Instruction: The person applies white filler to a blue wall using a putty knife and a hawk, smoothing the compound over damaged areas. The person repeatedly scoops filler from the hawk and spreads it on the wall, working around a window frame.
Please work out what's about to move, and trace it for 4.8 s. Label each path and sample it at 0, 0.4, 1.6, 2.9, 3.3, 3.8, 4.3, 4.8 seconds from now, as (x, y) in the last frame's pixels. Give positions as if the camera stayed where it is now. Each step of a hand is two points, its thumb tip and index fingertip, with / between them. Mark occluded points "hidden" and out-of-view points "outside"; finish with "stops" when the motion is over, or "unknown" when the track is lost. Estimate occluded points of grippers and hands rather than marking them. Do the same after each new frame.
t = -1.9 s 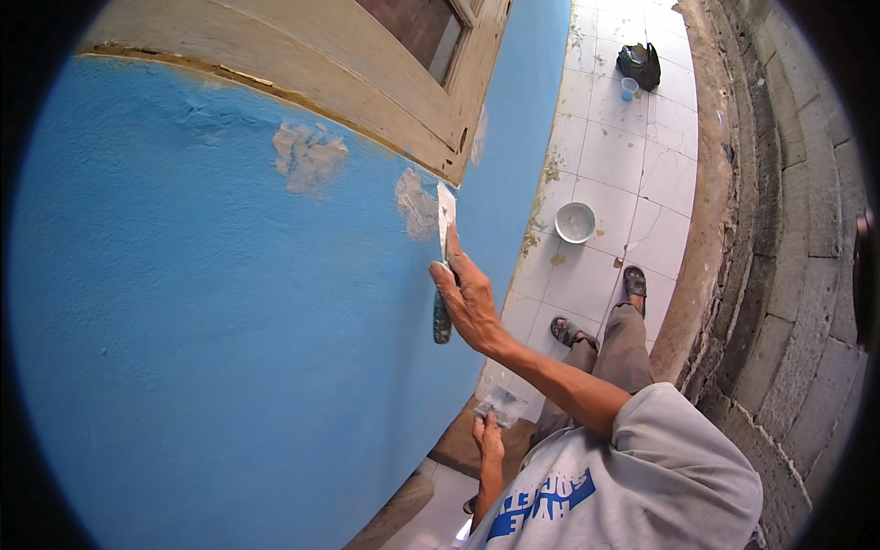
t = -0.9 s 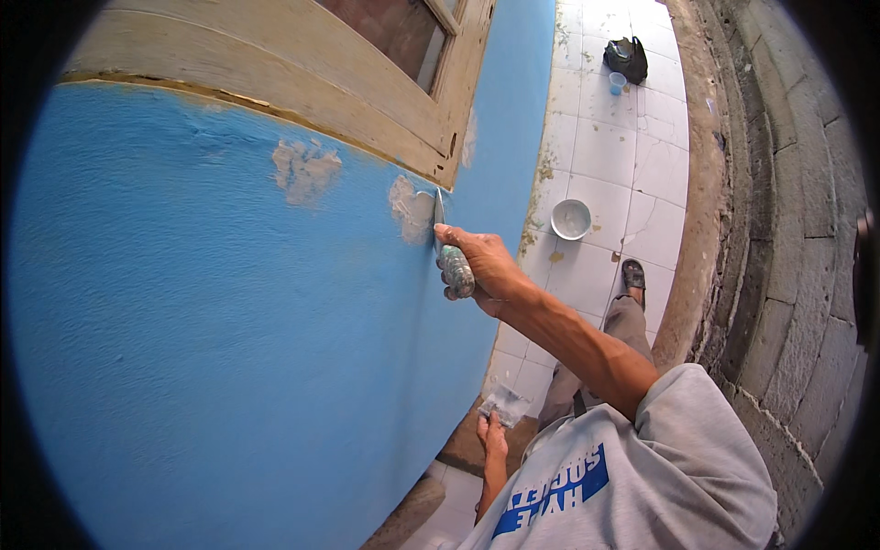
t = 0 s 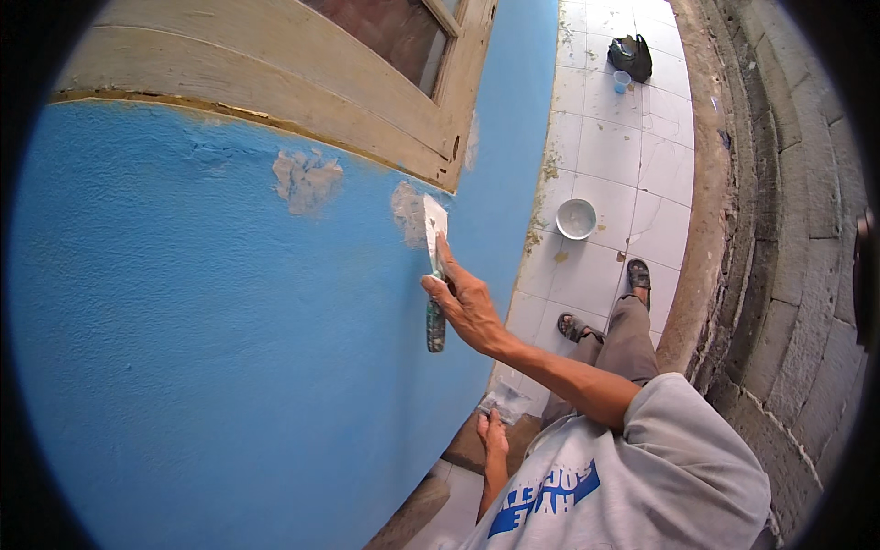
putty knife with green handle: (437, 269) (432, 317) (491, 272) (529, 309) (516, 318) (556, 282) (551, 285) (536, 329)
square metal hawk plate: (505, 401) (506, 404) (504, 411) (477, 353) (487, 357) (474, 347) (480, 349) (482, 346)
left hand: (495, 410)/(490, 402) (497, 413)/(491, 405) (494, 418)/(490, 411) (453, 355)/(453, 347) (461, 346)/(460, 338) (450, 352)/(447, 345) (458, 352)/(459, 350) (468, 344)/(465, 334)
right hand: (425, 281)/(443, 234) (424, 333)/(429, 281) (487, 281)/(482, 254) (551, 319)/(515, 306) (543, 326)/(504, 312) (572, 302)/(546, 274) (570, 296)/(541, 271) (533, 327)/(540, 333)

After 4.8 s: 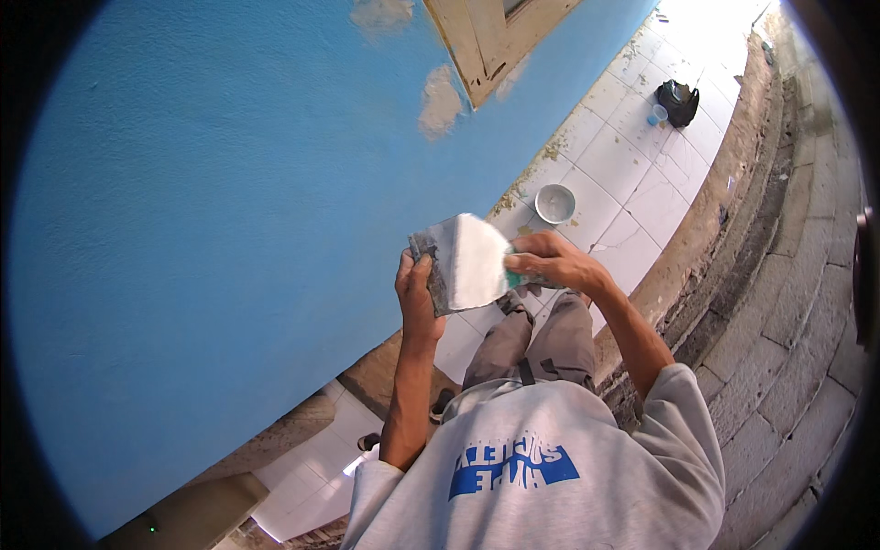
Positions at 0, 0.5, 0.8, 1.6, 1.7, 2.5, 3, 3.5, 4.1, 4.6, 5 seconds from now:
putty knife with green handle: (506, 267) (554, 252) (513, 277) (554, 248) (537, 273) (485, 178) (405, 141) (441, 159) (453, 150) (450, 124) (455, 190)
square metal hawk plate: (443, 264) (431, 254) (455, 263) (435, 261) (437, 259) (434, 313) (426, 346) (434, 346) (434, 357) stops
left hand: (429, 256)/(430, 245) (406, 266)/(406, 262) (445, 282)/(447, 270) (416, 281)/(415, 276) (422, 282)/(418, 277) (426, 320)/(421, 321) (425, 347)/(420, 345) (427, 347)/(421, 345) (429, 356)/(422, 356) stops
right hand: (506, 261)/(505, 274) (561, 249)/(556, 262) (522, 271)/(515, 290) (558, 257)/(553, 248) (546, 269)/(538, 281) (480, 189)/(481, 167) (379, 154)/(432, 114) (441, 190)/(442, 153) (455, 177)/(454, 141) (448, 156)/(451, 117) (444, 203)/(462, 162)

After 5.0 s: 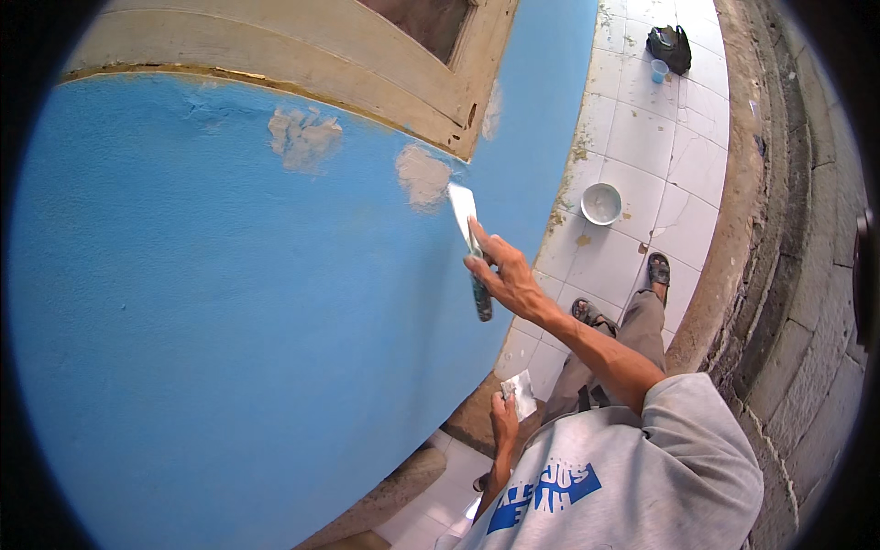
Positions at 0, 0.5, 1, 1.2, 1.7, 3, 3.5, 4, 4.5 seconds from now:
putty knife with green handle: (473, 247) (416, 265) (416, 250) (446, 272) (460, 274) (483, 253) (445, 270) (471, 214) (462, 228)
square metal hawk plate: (518, 396) (520, 399) (519, 400) (516, 397) (517, 401) (512, 402) (520, 407) (517, 415) (517, 414)
left hand: (513, 396)/(507, 396) (515, 399)/(511, 399) (513, 400)/(509, 398) (511, 397)/(506, 396) (512, 400)/(508, 399) (506, 399)/(502, 400) (513, 404)/(508, 404) (510, 412)/(505, 413) (512, 411)/(506, 414)
right hand: (467, 264)/(471, 218) (408, 287)/(415, 234) (407, 271)/(415, 218) (441, 291)/(446, 244) (465, 290)/(460, 249) (477, 263)/(484, 232) (446, 287)/(444, 243) (471, 241)/(477, 194) (456, 248)/(466, 205)

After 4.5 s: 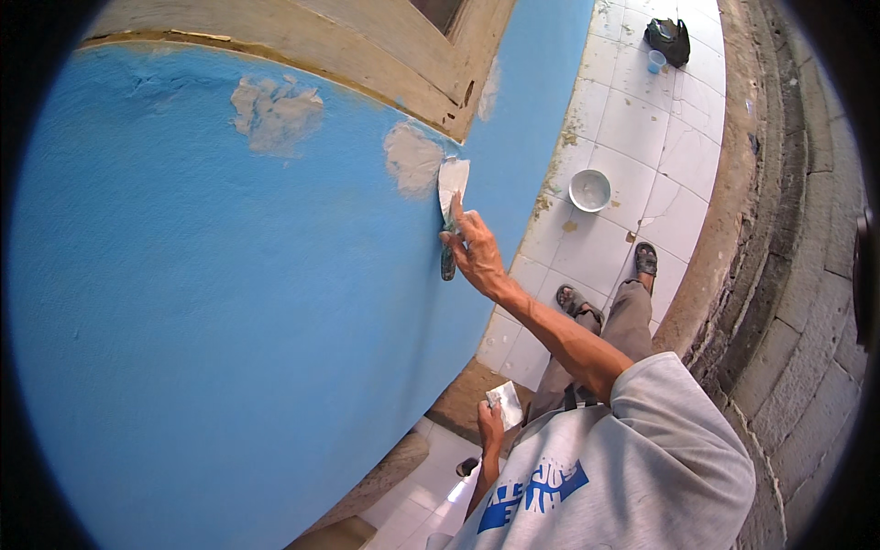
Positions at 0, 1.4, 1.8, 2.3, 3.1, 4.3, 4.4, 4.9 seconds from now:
putty knife with green handle: (451, 216) (456, 244) (465, 220) (459, 227) (406, 309) hidden hidden (641, 248)
square metal hawk plate: (503, 406) (504, 406) (502, 398) (504, 398) (510, 377) hidden hidden (590, 324)
left hand: (498, 403)/(492, 406) (497, 404)/(491, 403) (497, 397)/(492, 396) (501, 397)/(495, 396) (506, 379)/(499, 379) (526, 271)/(524, 271) (540, 280)/(539, 280) (576, 321)/(579, 324)
right hand: (444, 238)/(456, 192) (448, 254)/(457, 216) (458, 229)/(454, 212) (455, 228)/(447, 215) (402, 339)/(392, 287) (623, 279)/(611, 276) (632, 273)/(623, 269) (649, 251)/(651, 249)

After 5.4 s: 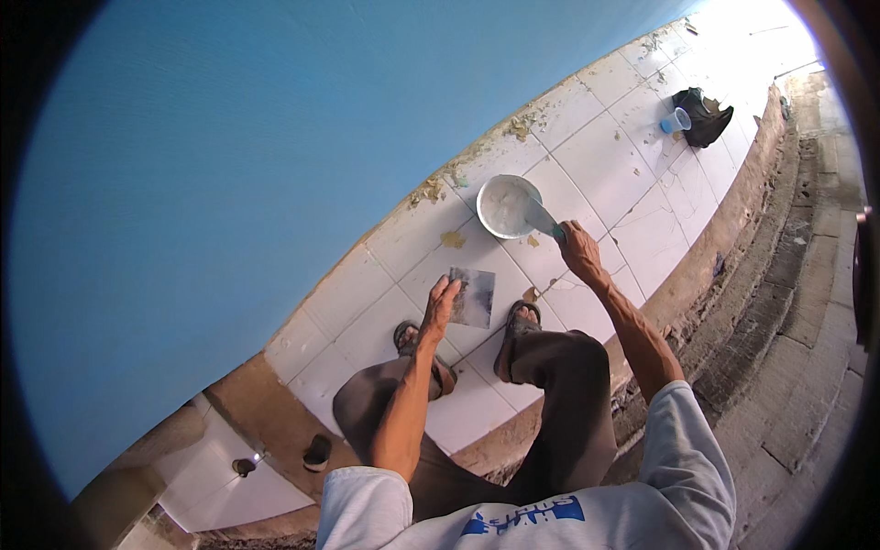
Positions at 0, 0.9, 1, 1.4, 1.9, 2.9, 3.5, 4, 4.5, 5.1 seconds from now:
putty knife with green handle: (553, 228) (528, 211) (532, 211) (545, 219) (552, 234) (619, 200) hidden hidden hidden hidden
square metal hawk plate: (470, 297) (501, 258) (503, 258) (481, 236) (482, 195) (516, 199) (288, 463) (173, 484) (164, 461) (161, 456)
left hand: (461, 284)/(456, 281) (498, 246)/(493, 229) (499, 245)/(494, 230) (473, 227)/(471, 226) (461, 188)/(462, 184) (488, 174)/(492, 174) (205, 459)/(216, 405) (127, 470)/(136, 441) (116, 447)/(131, 412) (117, 438)/(130, 412)
right hand: (561, 239)/(561, 233) (533, 215)/(535, 214) (534, 216)/(536, 215) (549, 224)/(547, 225) (558, 241)/(553, 227) (639, 224)/(608, 198) unknown

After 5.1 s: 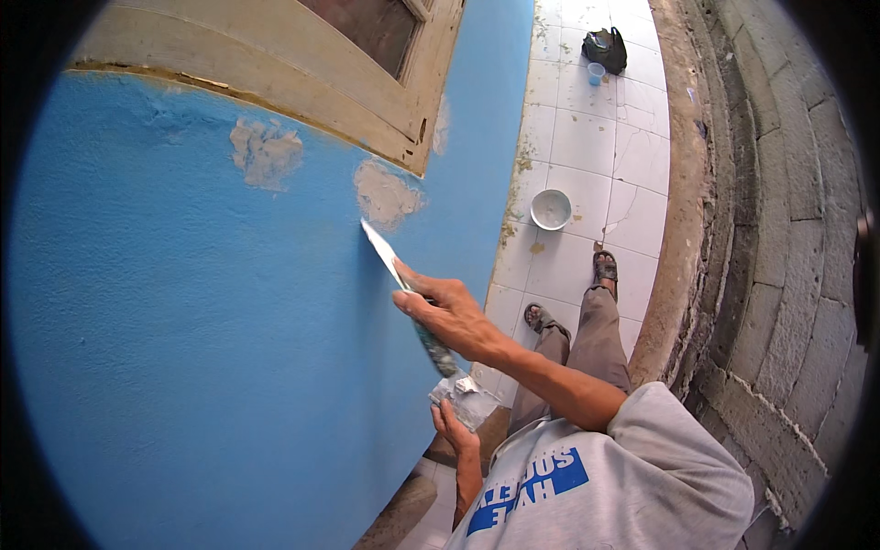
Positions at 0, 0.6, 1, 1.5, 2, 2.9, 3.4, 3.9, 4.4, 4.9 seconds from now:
putty knife with green handle: (408, 294) (395, 265) (436, 268) (442, 257) (436, 292) (506, 309) (569, 267) (604, 237) (633, 229) (643, 248)
square metal hawk plate: (465, 400) (462, 398) (460, 397) (461, 396) (463, 396) (472, 363) (498, 309) (554, 288) (573, 311) (577, 301)
left hand: (440, 404)/(438, 397) (438, 403)/(439, 396) (438, 401)/(440, 394) (438, 400)/(441, 393) (441, 401)/(444, 396) (446, 363)/(448, 352) (469, 321)/(467, 307) (532, 301)/(529, 292) (562, 329)/(551, 321) (569, 317)/(563, 309)
right hand: (400, 288)/(397, 284) (382, 268)/(392, 246) (421, 279)/(425, 249) (433, 258)/(431, 246) (423, 285)/(421, 259) (525, 323)/(487, 299) (589, 275)/(553, 258) (626, 249)/(589, 232) (640, 230)/(639, 243) (645, 251)/(639, 256)

